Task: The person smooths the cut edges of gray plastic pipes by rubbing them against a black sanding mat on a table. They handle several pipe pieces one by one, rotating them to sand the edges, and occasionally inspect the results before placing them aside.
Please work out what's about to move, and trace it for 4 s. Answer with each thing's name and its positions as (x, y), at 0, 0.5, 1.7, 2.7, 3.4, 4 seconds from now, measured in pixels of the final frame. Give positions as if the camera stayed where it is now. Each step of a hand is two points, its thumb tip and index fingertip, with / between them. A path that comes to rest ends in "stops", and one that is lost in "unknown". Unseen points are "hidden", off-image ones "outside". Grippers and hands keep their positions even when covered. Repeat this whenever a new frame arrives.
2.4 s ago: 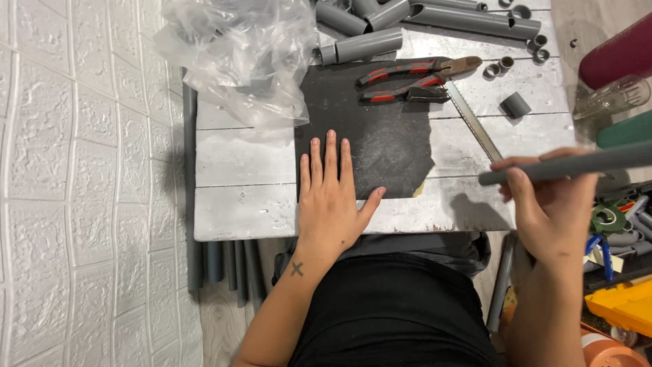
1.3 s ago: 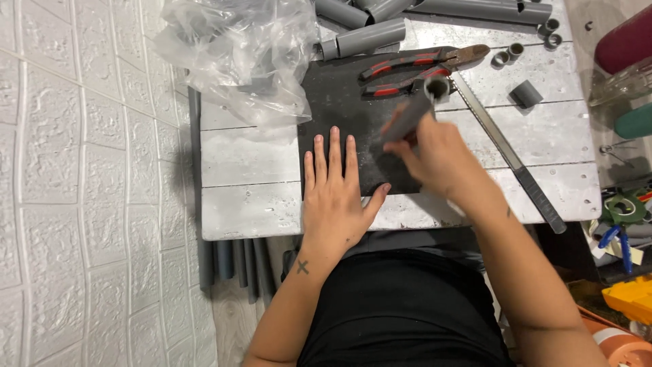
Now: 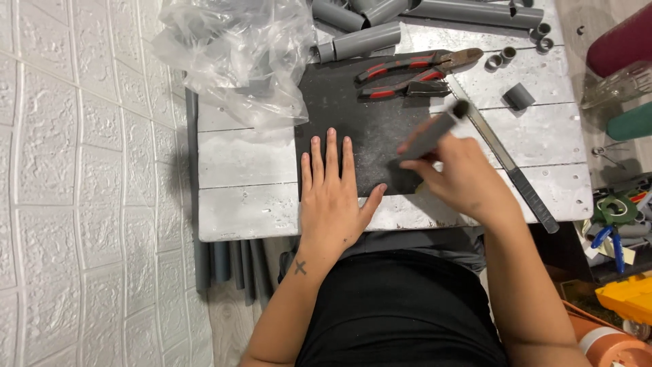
gray plastic pipe: (433, 134) (408, 134) (426, 140) (413, 98) (402, 136) (422, 108)
right hand: (406, 164)/(407, 147) (383, 165)/(387, 145) (399, 160)/(402, 144) (383, 137)/(395, 119) (383, 165)/(390, 150) (394, 140)/(401, 122)

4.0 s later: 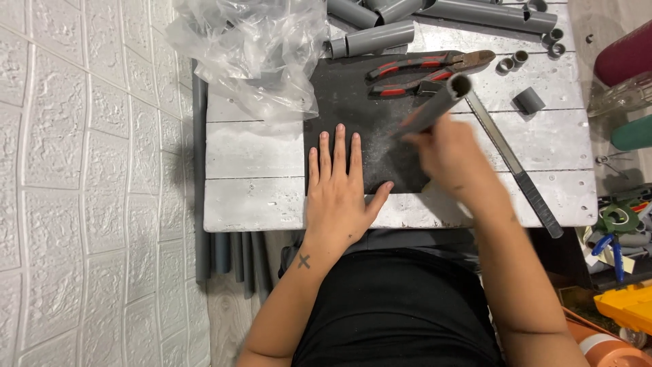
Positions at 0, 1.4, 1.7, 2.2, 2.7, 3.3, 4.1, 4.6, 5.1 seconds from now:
gray plastic pipe: (435, 108) (551, 168) (426, 149) (431, 94) (453, 107) (403, 161) (464, 124) (444, 147) (419, 137)
right hand: (405, 139)/(413, 122) (478, 184)/(496, 163) (408, 169)/(406, 153) (404, 136)/(413, 118) (418, 143)/(439, 126) (385, 180)/(386, 166) (424, 154)/(435, 138) (408, 172)/(412, 158) (394, 167)/(402, 150)

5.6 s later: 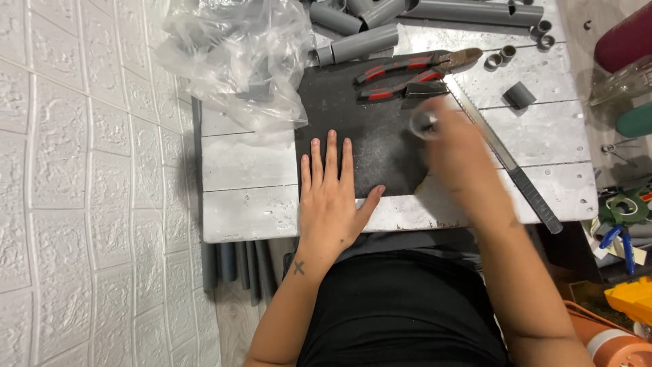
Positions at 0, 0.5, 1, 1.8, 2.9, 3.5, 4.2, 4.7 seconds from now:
gray plastic pipe: (424, 124) (517, 161) (622, 201) (605, 156) (589, 182) (576, 180) (599, 206) (593, 230)
low white plank table: (389, 114) (389, 114) (387, 113) (377, 98) (377, 126) (376, 128) (377, 129) (379, 138)
left hand: (384, 189)/(346, 142) (191, 221)/(185, 197) (202, 197)/(202, 183) (212, 189)/(211, 181) (214, 207)/(199, 197) (207, 214)/(192, 198) (206, 226)/(186, 202) (280, 218)/(274, 200)
right hand: (423, 132)/(418, 109) (647, 172)/(621, 153) (617, 157)/(618, 126) (596, 143)/(608, 130) (581, 177)/(592, 171) (568, 187)/(579, 170) (579, 198)/(599, 189) (550, 219)/(559, 195)

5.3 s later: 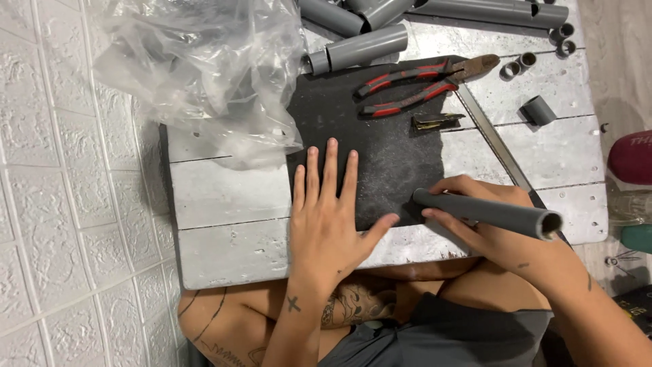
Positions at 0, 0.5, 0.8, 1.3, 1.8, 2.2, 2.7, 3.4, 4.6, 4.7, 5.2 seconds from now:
gray plastic pipe: (487, 211) (458, 148) (415, 172) (405, 165) (412, 152) (566, 161) (491, 166) (471, 178) (424, 139) (452, 149) (483, 152)
right hand: (431, 217)/(436, 193) (419, 171)/(419, 163) (388, 194)/(385, 183) (387, 190)/(379, 182) (388, 183)/(386, 167) (480, 183)/(509, 130) (452, 155)/(472, 185) (428, 173)/(433, 197) (387, 130)/(376, 145) (410, 139)/(427, 174) (443, 129)/(453, 176)

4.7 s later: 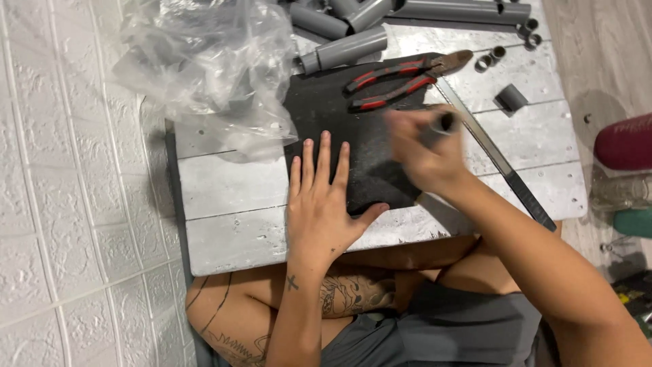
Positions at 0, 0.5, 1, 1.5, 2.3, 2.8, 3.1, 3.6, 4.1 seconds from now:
gray plastic pipe: (431, 134) (458, 134) (466, 131) (454, 119) (382, 166) (387, 167) (472, 121) (490, 89) (491, 167)
left hand: (390, 205)/(342, 145) (389, 203)/(343, 143) (389, 203)/(344, 143) (389, 204)/(343, 143) (376, 205)/(342, 142) (377, 206)/(344, 141) (389, 203)/(343, 141) (380, 210)/(336, 146) (449, 232)/(435, 195)
right hand: (393, 127)/(410, 158) (422, 117)/(434, 159) (430, 114)/(428, 144) (419, 105)/(425, 138) (361, 158)/(381, 163) (357, 155)/(375, 183) (436, 102)/(436, 141) (468, 69)/(453, 81) (540, 158)/(528, 149)

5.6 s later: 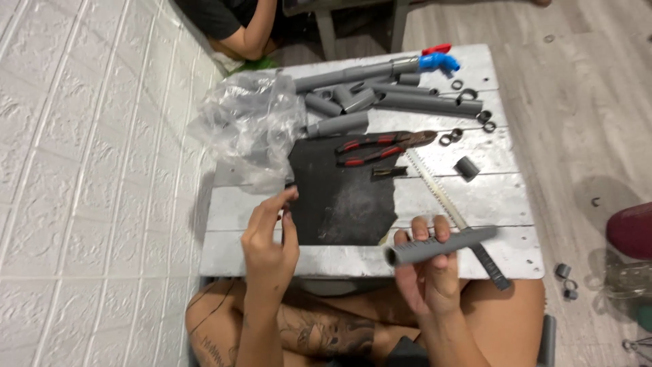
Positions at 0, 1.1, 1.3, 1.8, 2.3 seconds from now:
gray plastic pipe: (442, 246) (463, 261) (463, 264) (451, 258) (467, 259)
left hand: (288, 218)/(292, 190) (376, 296)/(380, 293) (372, 300)/(374, 292) (344, 294)/(348, 292) (368, 275)/(359, 255)
right hand: (439, 264)/(443, 240) (444, 290)/(451, 254) (436, 288)/(449, 254) (421, 286)/(437, 252) (418, 270)/(447, 245)

